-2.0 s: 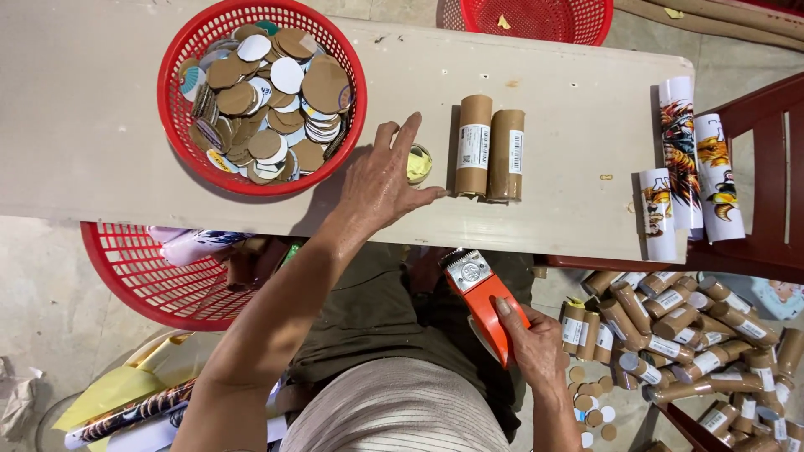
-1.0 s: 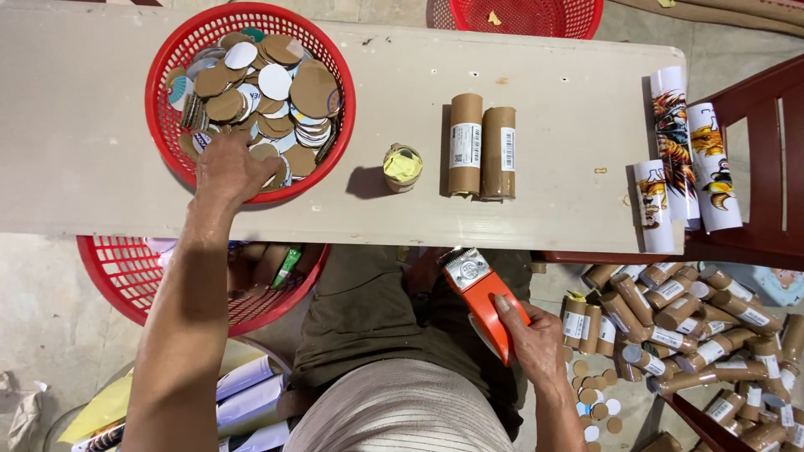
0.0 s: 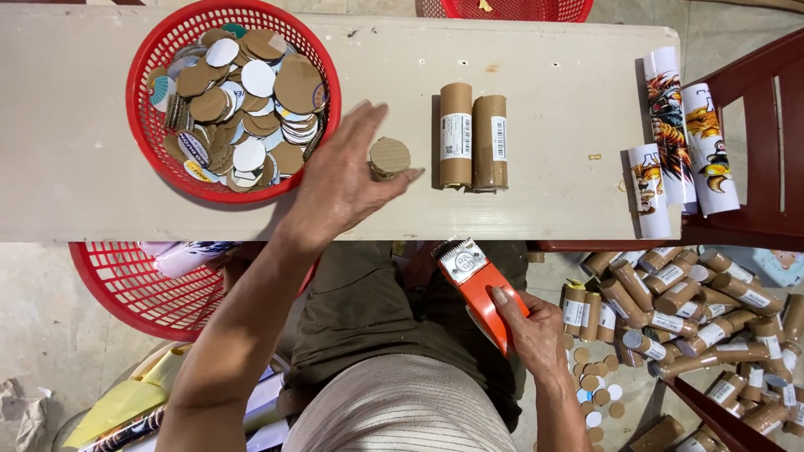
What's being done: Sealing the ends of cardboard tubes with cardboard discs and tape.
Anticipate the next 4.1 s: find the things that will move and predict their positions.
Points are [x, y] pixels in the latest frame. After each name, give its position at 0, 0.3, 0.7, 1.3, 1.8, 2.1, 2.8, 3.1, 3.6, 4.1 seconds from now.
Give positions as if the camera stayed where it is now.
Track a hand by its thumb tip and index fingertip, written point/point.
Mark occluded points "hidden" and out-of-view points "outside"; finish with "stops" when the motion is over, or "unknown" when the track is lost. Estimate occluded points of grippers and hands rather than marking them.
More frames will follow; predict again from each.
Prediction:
orange tape dispenser: [485, 293] [469, 304] [450, 297] [470, 223] [450, 209] [462, 204] [470, 240] [476, 256] [482, 254] [482, 251]
cardboard tube with yellow stuffing: [388, 164] [388, 164] [388, 164] [388, 164] [388, 164] [388, 164] [396, 172] [383, 167] [397, 191] [378, 182]
ribbed brown cardboard disc: [389, 156] [381, 155] [381, 155] [381, 155] [381, 155] [381, 155] [398, 167] [382, 159] [398, 188] [376, 173]
left hand: [412, 175]/[379, 109] [371, 223]/[394, 234] [398, 249]/[408, 256] [364, 94]/[365, 112] [378, 140]/[386, 144] [372, 158]/[358, 128] [401, 204]/[406, 129] [399, 198]/[387, 108] [396, 213]/[411, 175] [395, 219]/[386, 121]
right hand: [498, 293]/[495, 297] [483, 307]/[483, 314] [462, 309]/[472, 305] [478, 221]/[487, 240] [453, 209]/[470, 225] [463, 202]/[487, 218] [465, 239]/[500, 259] [481, 254]/[494, 279] [489, 252]/[500, 267] [492, 253]/[502, 274]

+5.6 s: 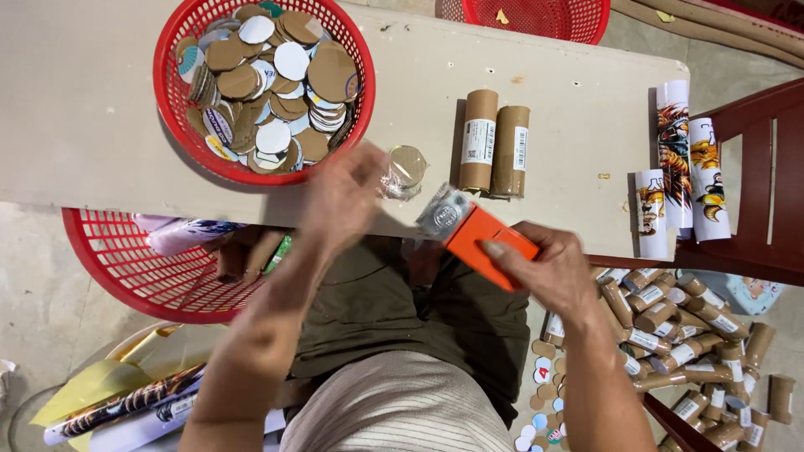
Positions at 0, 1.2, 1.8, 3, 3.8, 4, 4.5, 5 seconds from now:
orange tape dispenser: [479, 239] [478, 219] [514, 240] [517, 275] stops
cardboard tube with yellow stuffing: [403, 175] [422, 185] [417, 150] [415, 182] stops
ribbed brown cardboard disc: [406, 166] [423, 177] [420, 127] hidden hidden hidden hidden hidden
plain brown cardboard disc: hidden hidden hidden hidden hidden hidden [300, 124] [426, 171]
left hand: [387, 165]/[395, 175] [455, 205]/[412, 138] [446, 150]/[407, 112] [436, 203]/[422, 161] [293, 125]/[253, 106] [290, 135]/[262, 121] [318, 128]/[321, 119] [404, 166]/[406, 156]
right hand: [490, 247]/[497, 253] [472, 216]/[494, 233] [513, 242]/[543, 248] [524, 277]/[526, 298] [525, 273]/[529, 287] stops

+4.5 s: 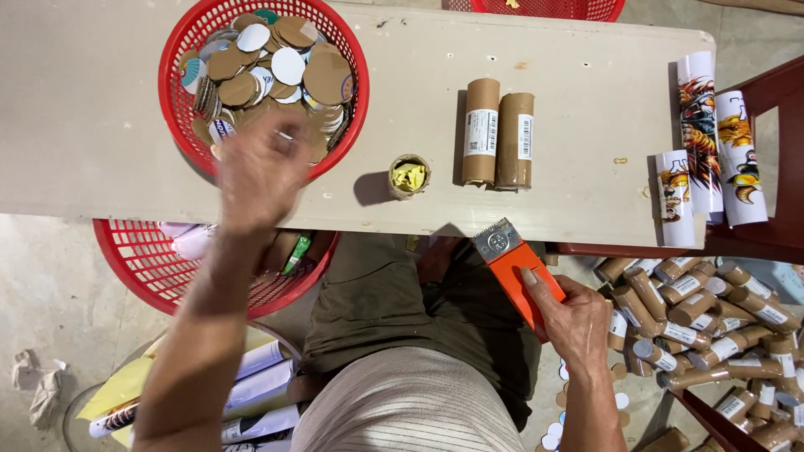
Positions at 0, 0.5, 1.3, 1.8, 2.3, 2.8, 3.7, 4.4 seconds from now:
orange tape dispenser: [519, 274] [521, 274] [496, 302] [473, 296] [492, 247] [462, 227] [478, 220] [525, 261]
cardboard tube with yellow stuffing: [407, 178] [407, 178] [407, 178] [407, 178] [407, 178] [407, 178] [414, 185] [440, 184]
plain brown cardboard disc: [285, 134] [417, 172] [407, 177] [407, 177] [407, 177] [407, 177] [415, 176] [444, 179]
left hand: [305, 137]/[308, 128] [394, 169]/[398, 158] [408, 244]/[425, 240] [418, 244]/[425, 254] [375, 118]/[371, 133] [381, 152]/[383, 161] [433, 187]/[404, 158] [440, 223]/[449, 135]
right hand: [530, 275]/[538, 288] [531, 275]/[537, 289] [505, 306]/[510, 306] [485, 311]/[497, 301] [498, 250]/[512, 274] [466, 228]/[473, 242] [461, 222]/[505, 232] [531, 264]/[541, 269]

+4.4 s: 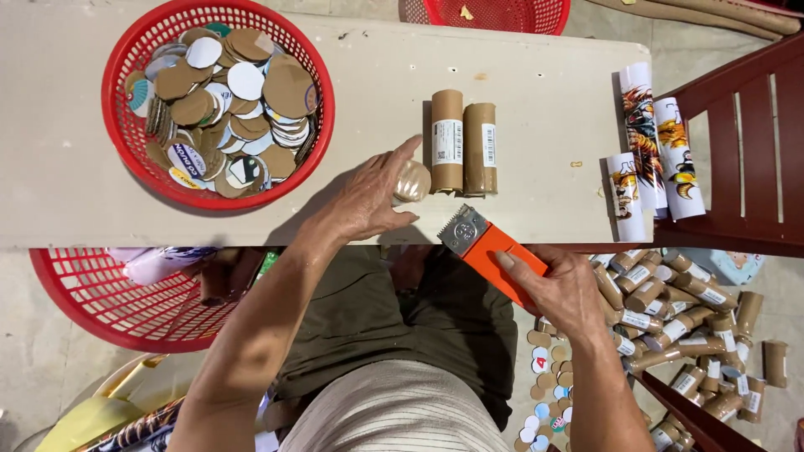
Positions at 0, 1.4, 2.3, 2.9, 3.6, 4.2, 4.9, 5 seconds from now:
orange tape dispenser: [495, 256] [488, 229] [468, 218] [474, 287] [461, 338] [433, 321] stops
cardboard tube with yellow stuffing: [408, 186] [403, 181] [411, 185] [399, 176] [707, 273] hidden hidden hidden
cardboard tube with white label: [447, 141] [447, 141] [447, 141] [447, 141] [447, 141] [448, 137] [397, 173] [398, 173]
plain brown cardboard disc: [412, 181] [409, 177] [412, 179] [402, 168] hidden hidden hidden hidden
left hand: [411, 224]/[415, 138] [368, 147]/[369, 157] [435, 180]/[416, 153] [431, 183]/[401, 153] [678, 269]/[662, 200] [462, 151]/[423, 133] [405, 197]/[386, 162] [402, 190]/[382, 156]
right hand: [502, 259]/[510, 262] [493, 230]/[503, 243] [457, 222]/[502, 234] [480, 285]/[488, 302] [449, 313]/[449, 305] [437, 318]/[459, 346] [439, 311]/[446, 331] [438, 313]/[446, 331]

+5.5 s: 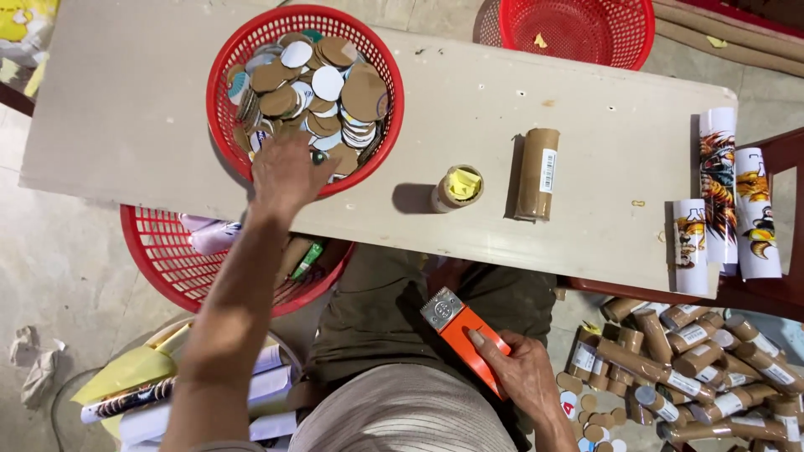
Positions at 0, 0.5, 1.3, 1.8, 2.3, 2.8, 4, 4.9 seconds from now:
orange tape dispenser: [467, 336] [468, 337] [476, 337] [474, 334] [487, 323] [496, 327] [546, 280] [520, 233]
white and green printed disc: [317, 158] [366, 165] [472, 179] [465, 189] [464, 187] [467, 188] [467, 188] [465, 180]
left hand: [330, 158]/[298, 138] [339, 175]/[316, 164] [469, 202]/[486, 156] [473, 210]/[473, 162] [470, 209]/[468, 162] [444, 246]/[462, 269] [446, 140]/[447, 146] [477, 202]/[444, 148]
right hand: [477, 336]/[480, 352] [475, 335]/[479, 355] [484, 335]/[485, 354] [481, 332]/[483, 353] [497, 324]/[498, 347] [506, 342]/[518, 335] [554, 288]/[561, 298] [517, 233]/[541, 260]

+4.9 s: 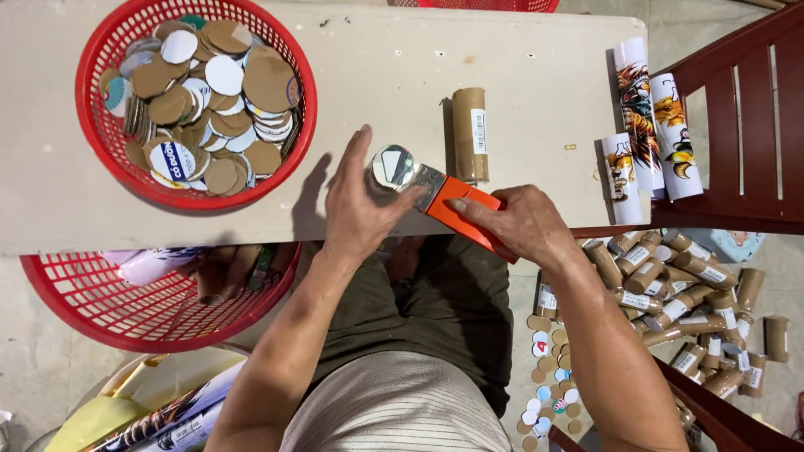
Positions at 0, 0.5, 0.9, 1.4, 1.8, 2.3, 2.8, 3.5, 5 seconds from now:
orange tape dispenser: [462, 207] [471, 227] [504, 267] [478, 272] [474, 280] [512, 231] [471, 209] [479, 207] [490, 285]
cardboard tube with white label: [391, 176] [396, 172] [398, 177] [398, 177] [398, 177] [398, 177] [398, 177] [406, 178] [415, 155]
left hand: [411, 185]/[365, 134] [403, 202]/[392, 140] [405, 227]/[383, 109] [418, 238]/[439, 242] [399, 233]/[419, 247] [362, 130]/[366, 140] [385, 159]/[372, 148] [435, 169]/[413, 146] [442, 182]/[429, 109]
right hand: [459, 209]/[489, 230] [471, 233]/[510, 240] [516, 273]/[529, 259] [494, 289]/[513, 262] [484, 287]/[492, 292] [517, 237]/[528, 246] [474, 210]/[485, 216] [465, 210]/[509, 229] [496, 281]/[509, 298]

